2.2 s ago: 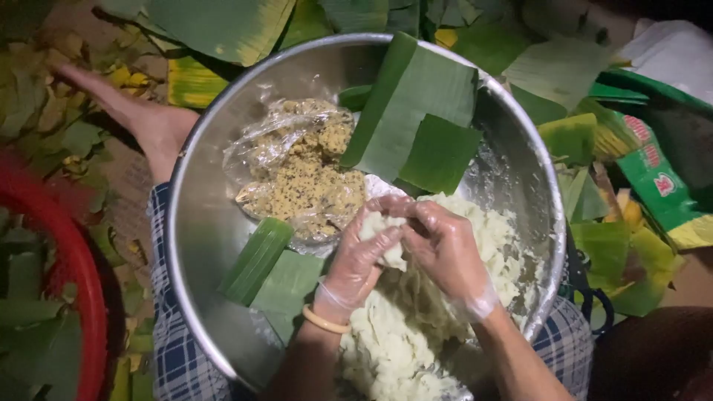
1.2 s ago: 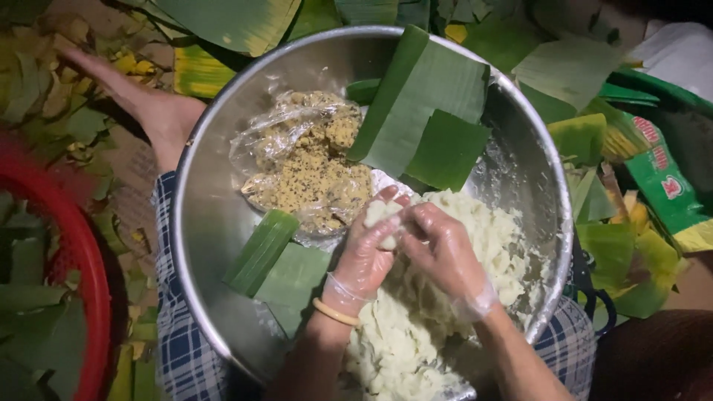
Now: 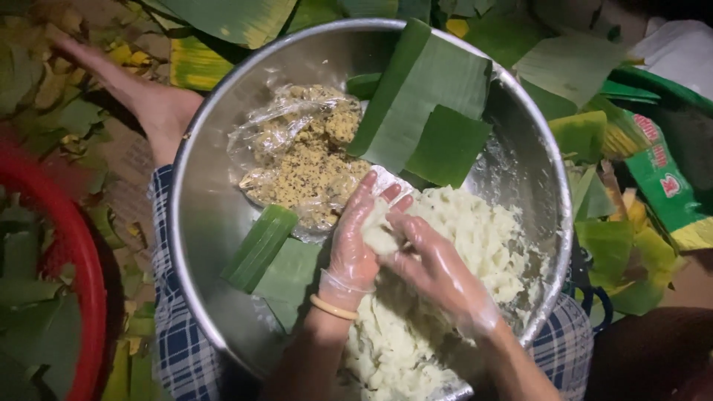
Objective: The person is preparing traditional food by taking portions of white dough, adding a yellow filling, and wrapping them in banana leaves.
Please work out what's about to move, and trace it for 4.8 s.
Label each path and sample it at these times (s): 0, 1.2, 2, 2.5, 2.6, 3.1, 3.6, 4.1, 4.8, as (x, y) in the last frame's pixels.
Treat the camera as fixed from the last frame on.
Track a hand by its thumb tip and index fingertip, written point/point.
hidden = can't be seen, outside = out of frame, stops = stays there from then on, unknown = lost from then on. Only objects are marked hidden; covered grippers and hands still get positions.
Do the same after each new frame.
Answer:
white dough portion: (379, 228) (399, 230) (351, 211) (294, 202) (271, 207) (254, 212) (297, 206) (318, 206) (255, 194)
pinch of yellow filling: hidden hidden hidden hidden hidden hidden hidden (318, 204) (248, 189)
left hand: (367, 196)/(374, 174) (414, 220)/(410, 193) (352, 189)/(351, 173) (272, 186)/(270, 170) (256, 195)/(237, 178) (238, 203)/(224, 188) (250, 190)/(273, 167) (304, 180)/(309, 165) (221, 176)/(233, 158)
right hand: (382, 262)/(384, 220) (405, 227)/(407, 217) (449, 266)/(440, 251) (388, 227)/(389, 215) (355, 202)/(351, 192) (311, 173)/(306, 175) (326, 178)/(311, 156) (322, 216)/(327, 209) (292, 180)/(300, 176)

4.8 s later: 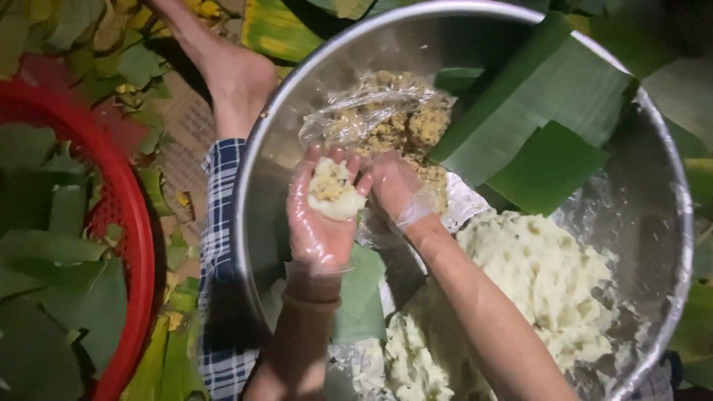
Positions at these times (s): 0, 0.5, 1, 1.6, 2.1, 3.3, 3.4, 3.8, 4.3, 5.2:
white dough portion: (333, 192) (354, 197) (398, 198) (388, 209) (383, 207) (446, 238) (444, 244) (439, 237) (434, 228) (423, 222)
pinch of yellow filling: (326, 185) (353, 197) (386, 211) (380, 221) (378, 228) (436, 254) (441, 257) hidden hidden hidden
left hand: (301, 168)/(314, 148) (338, 169)/(351, 153) (380, 186)/(387, 138) (377, 177)/(384, 155) (375, 181)/(379, 164) (420, 202)/(432, 168) (401, 198)/(419, 167) (410, 210)/(439, 196) (439, 211)/(431, 195) (404, 190)/(416, 175)
right hand: (358, 172)/(366, 169) (353, 213)/(357, 202) (398, 213)/(398, 171) (399, 235)/(406, 210) (381, 223)/(390, 208) (455, 222)/(438, 201) (463, 235)/(442, 216) (435, 222)/(437, 179) (447, 253)/(449, 242) (455, 288)/(466, 249)

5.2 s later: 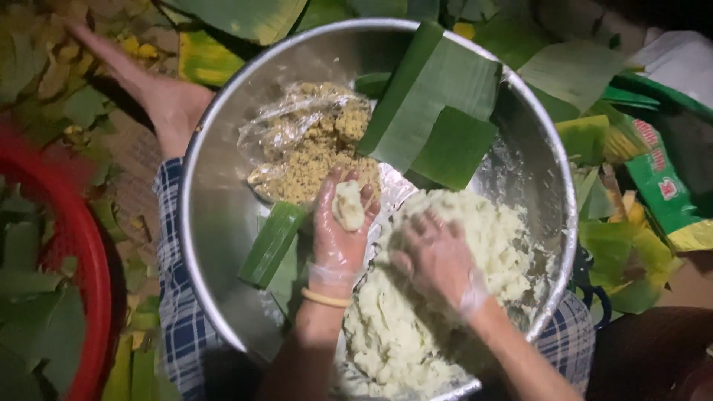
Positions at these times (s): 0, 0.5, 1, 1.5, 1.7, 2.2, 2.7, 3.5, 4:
white dough portion: (349, 206) (371, 207) (380, 206) (386, 216) (383, 221) (370, 213) (364, 213) (355, 213) (366, 220)
left hand: (325, 179)/(338, 168) (365, 189)/(362, 167) (389, 203)/(368, 163) (390, 210)/(394, 177) (370, 190)/(391, 181) (358, 180)/(374, 163) (404, 213)/(414, 178) (330, 179)/(348, 171) (359, 188)/(359, 173)
right hand: (393, 264)/(399, 229) (421, 321)/(408, 308) (422, 318)/(420, 316) (425, 262)/(423, 264) (383, 235)/(388, 231) (358, 259)/(355, 222) (409, 226)/(407, 198) (403, 236)/(407, 243) (397, 291)/(390, 289)

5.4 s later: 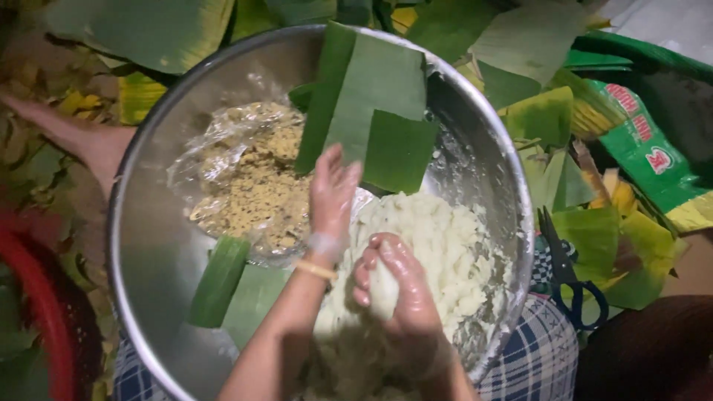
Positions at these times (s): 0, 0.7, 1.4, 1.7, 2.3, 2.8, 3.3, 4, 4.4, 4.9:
white dough portion: (382, 286) (382, 287) (381, 289) (381, 290) (382, 291) (385, 291) (374, 286) (338, 268) (321, 259) (322, 262)
small square banana leaf: (399, 151) (401, 152) (365, 142) (353, 125) (377, 162) (358, 185) (344, 232) (317, 246) (331, 244) (334, 256)
left hand: (360, 166)/(339, 144) (412, 173)/(354, 129) (321, 149)/(352, 142) (350, 176)/(353, 165) (363, 180)/(372, 171) (351, 187)/(348, 190) (324, 236)/(339, 214) (302, 243)/(326, 223) (299, 236)/(315, 216) (304, 230)/(324, 244)
right hand: (384, 246)/(371, 241) (386, 249)/(372, 243) (384, 253)/(370, 243) (387, 252)/(369, 243) (388, 255)/(371, 246) (389, 253)/(372, 243) (374, 251)/(369, 239) (309, 267)/(312, 226) (328, 297)/(308, 255) (321, 271)/(377, 220)

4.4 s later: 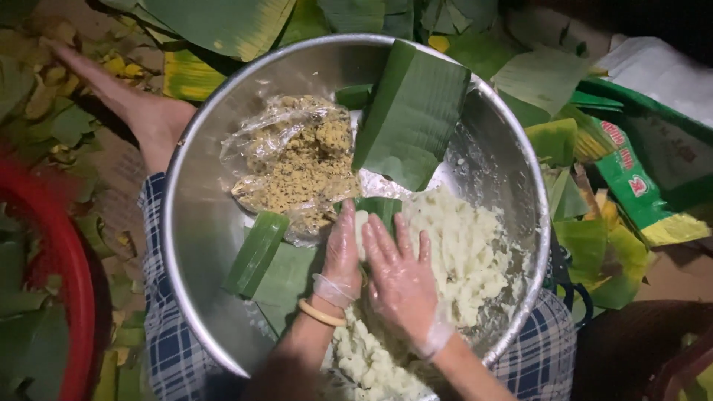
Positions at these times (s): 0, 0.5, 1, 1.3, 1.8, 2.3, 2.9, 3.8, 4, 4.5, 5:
white dough portion: (362, 234) (368, 234) (373, 215) (372, 229) hidden hidden hidden hidden hidden hidden hidden
small square banana leaf: (375, 221) (382, 230) (381, 211) (367, 229) (358, 233) (344, 236) (342, 238) (278, 256) (83, 353) hidden hidden
curled banana leaf piece: (255, 254) (255, 254) (255, 254) (255, 254) (255, 254) (255, 254) (255, 254) (255, 254) (255, 254) (255, 254) (278, 239)
left hand: (344, 211)/(350, 199) (356, 204)/(366, 221) (357, 186)/(360, 177) (372, 206)/(372, 190) (329, 197)/(349, 219) (318, 200)/(337, 226) (313, 197)/(330, 230) (255, 220)/(256, 206) (41, 324)/(49, 310) outside (261, 240)/(242, 213)
right hand: (367, 267)/(365, 223) (380, 236)/(417, 205) (358, 243)/(373, 227) (363, 228)/(359, 218) (337, 242)/(344, 210) (337, 240)/(342, 220) (332, 241)/(345, 219) (373, 362)/(373, 339) (390, 356)/(386, 333) (386, 360)/(381, 346) (390, 356)/(387, 341)

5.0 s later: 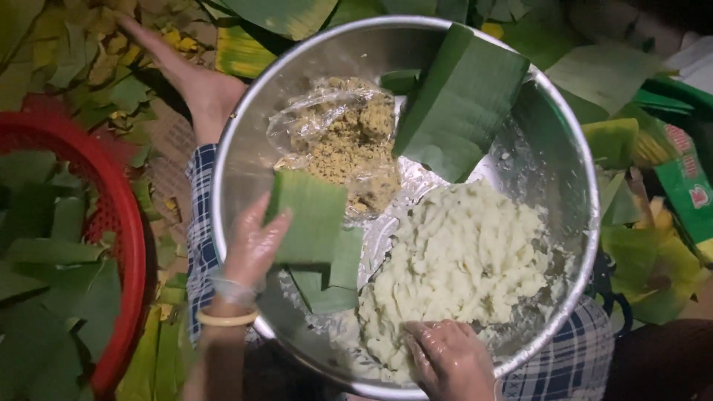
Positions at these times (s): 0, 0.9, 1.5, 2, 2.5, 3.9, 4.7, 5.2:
curled banana leaf piece: (305, 217) (354, 188) (348, 175) (350, 155) (345, 248) (338, 233) stops
white dough portion: hidden hidden hidden hidden hidden (398, 201) (412, 208) (410, 206)
left hand: (289, 217)/(272, 189) (351, 187)/(351, 172) (339, 212)/(360, 161) (350, 192)/(356, 173) (316, 224)/(330, 198) (388, 178)/(403, 176) (398, 186)/(425, 176) (405, 189)/(413, 170)
right hand: (412, 341)/(409, 326) (408, 228)/(408, 226) (413, 339)/(426, 366) (405, 344)/(417, 347) (418, 341)/(414, 304) (391, 236)/(389, 217) (409, 235)/(410, 215) (404, 224)/(405, 209)

